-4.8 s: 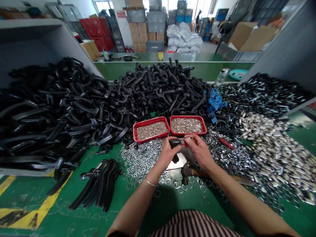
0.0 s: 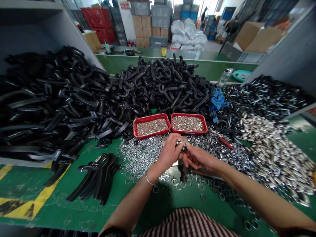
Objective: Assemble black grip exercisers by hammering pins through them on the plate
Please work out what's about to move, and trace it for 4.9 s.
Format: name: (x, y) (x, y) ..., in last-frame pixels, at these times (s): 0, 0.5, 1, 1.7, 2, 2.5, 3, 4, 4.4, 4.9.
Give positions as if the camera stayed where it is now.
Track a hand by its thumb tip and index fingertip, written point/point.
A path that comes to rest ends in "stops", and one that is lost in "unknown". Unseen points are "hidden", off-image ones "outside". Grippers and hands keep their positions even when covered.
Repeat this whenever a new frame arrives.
wooden-handled claw hammer: (203, 173) (203, 173) (203, 173) (217, 173) (219, 168) (229, 168) (234, 166) (232, 169) stops
black grip exerciser main handle: (181, 150) (180, 153) (184, 155) (178, 152) (178, 152) (178, 152) (178, 154) (189, 158) (191, 155) (192, 156)
silver spring sleeve: (179, 142) (176, 144) (186, 146) (186, 147) (186, 147) (186, 147) (184, 147) (196, 150) (200, 152) (201, 151)
left hand: (183, 141)/(183, 142) (181, 144)/(181, 145) (188, 149)/(186, 151) (180, 123)/(180, 124) (180, 120)/(181, 122) (179, 143)/(178, 142) (183, 147)/(179, 146) (200, 169)/(190, 147) (162, 110)/(165, 109) (180, 98)/(177, 101)
right hand: (184, 148)/(182, 160) (184, 152)/(185, 160) (187, 159)/(187, 165) (206, 175)/(204, 173) (213, 170)/(210, 167) (216, 157)/(215, 159) (219, 158)/(217, 158) (197, 150)/(192, 149) (200, 155)/(198, 150) (201, 150)/(197, 149)

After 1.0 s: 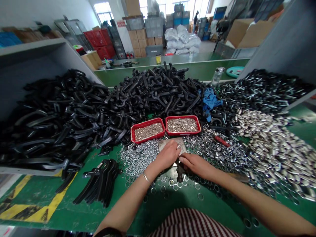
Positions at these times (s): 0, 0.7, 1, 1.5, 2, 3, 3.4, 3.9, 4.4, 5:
wooden-handled claw hammer: (197, 174) (207, 172) (206, 165) (217, 165) (218, 163) (207, 164) (200, 165) stops
black grip exerciser main handle: (177, 155) (172, 153) (172, 153) (172, 153) (174, 155) (181, 158) (184, 155) (185, 156) (186, 161) (184, 163)
black hooked grip handle: hidden hidden hidden hidden hidden hidden hidden (168, 100) (171, 153) (177, 159)
silver spring sleeve: (178, 147) (179, 148) (179, 148) (179, 148) (179, 149) (187, 150) (192, 152) (193, 151) hidden hidden
left hand: (180, 150)/(180, 152) (174, 126)/(174, 127) (173, 123)/(174, 124) (172, 144)/(171, 144) (177, 148)/(174, 148) (190, 168)/(180, 147) (155, 115)/(158, 114) (172, 102)/(169, 105) (173, 143)/(175, 145) (177, 148)/(179, 153)
right hand: (179, 159)/(180, 165) (200, 173)/(198, 172) (204, 168)/(202, 165) (209, 155)/(209, 157) (210, 156)/(210, 156) (188, 150)/(184, 150) (192, 154)/(189, 150) (191, 149)/(189, 149) (186, 147)/(187, 152) (181, 150)/(183, 152)

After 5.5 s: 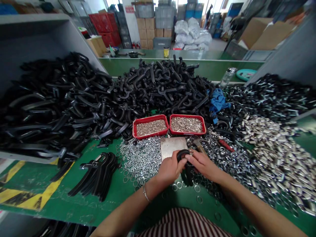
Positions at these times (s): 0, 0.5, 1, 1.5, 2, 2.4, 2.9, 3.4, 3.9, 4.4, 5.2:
wooden-handled claw hammer: (201, 149) (201, 149) (201, 149) (201, 149) (201, 149) (201, 149) (216, 174) (212, 160) (220, 177) (218, 183) (218, 183)
black grip exerciser main handle: (187, 165) (178, 158) (174, 158) (174, 158) (176, 160) (175, 162) (180, 154) (179, 153) (179, 150) (180, 153) (175, 154)
black hooked grip handle: (182, 160) (175, 150) (170, 153) (170, 153) (174, 150) (176, 148) (177, 146) (177, 146) (177, 145) (186, 156) (182, 156)
red-handled screwdriver: (227, 145) (227, 145) (227, 145) (227, 145) (227, 145) (227, 145) (227, 145) (227, 145) (227, 145) (228, 145) (184, 137)
left hand: (185, 159)/(181, 154) (181, 155)/(175, 151) (178, 122)/(178, 124) (176, 127)/(178, 126) (175, 151)/(172, 152) (178, 153)/(178, 155) (178, 158)/(179, 149) (179, 158)/(180, 148) (180, 153)/(177, 138) (180, 158)/(175, 147) (176, 155)/(171, 146)
right hand: (186, 155)/(186, 159) (185, 138)/(185, 134) (182, 124)/(183, 125) (186, 121)/(184, 121) (186, 145)/(186, 148) (182, 146)/(183, 147) (201, 154)/(207, 154) (197, 152)/(197, 152) (206, 155)/(207, 162) (226, 142)/(229, 142) (181, 136)/(183, 137)

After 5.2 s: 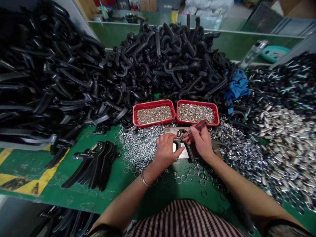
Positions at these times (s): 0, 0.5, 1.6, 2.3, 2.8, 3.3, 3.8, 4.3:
wooden-handled claw hammer: (230, 179) (230, 179) (230, 179) (230, 179) (230, 179) (230, 179) (236, 187) (239, 164)
red-handled screwdriver: (196, 129) (185, 128) (234, 138) stops
left hand: (183, 148)/(177, 138) (182, 149)/(177, 137) (148, 113)/(149, 113) (182, 140)/(179, 140) (181, 144)/(182, 139) (178, 143)/(181, 139) (156, 114)/(156, 114) (154, 114)/(157, 113)
right hand: (192, 127)/(193, 129) (181, 132)/(182, 130) (166, 114)/(168, 115) (167, 109)/(165, 111) (194, 138)/(194, 140) (184, 141)/(183, 141) (203, 145)/(201, 143) (222, 156)/(223, 155)

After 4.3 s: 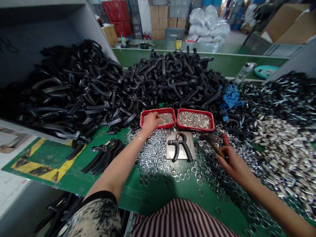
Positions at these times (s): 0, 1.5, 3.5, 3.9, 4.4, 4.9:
wooden-handled claw hammer: (228, 161) (218, 159) (219, 169) hidden hidden hidden
black grip exerciser main handle: (180, 145) (182, 145) (93, 160) (89, 160) outside outside
bunch of black grip exercisers: (104, 155) (104, 155) (104, 155) (101, 162) outside outside
left hand: (158, 119)/(160, 119) (178, 134)/(179, 136) (89, 162)/(86, 161) (94, 159)/(105, 164) outside unknown
right hand: (215, 156)/(217, 155) (206, 147)/(203, 152) (173, 164)/(169, 153) (101, 159)/(104, 157) outside outside

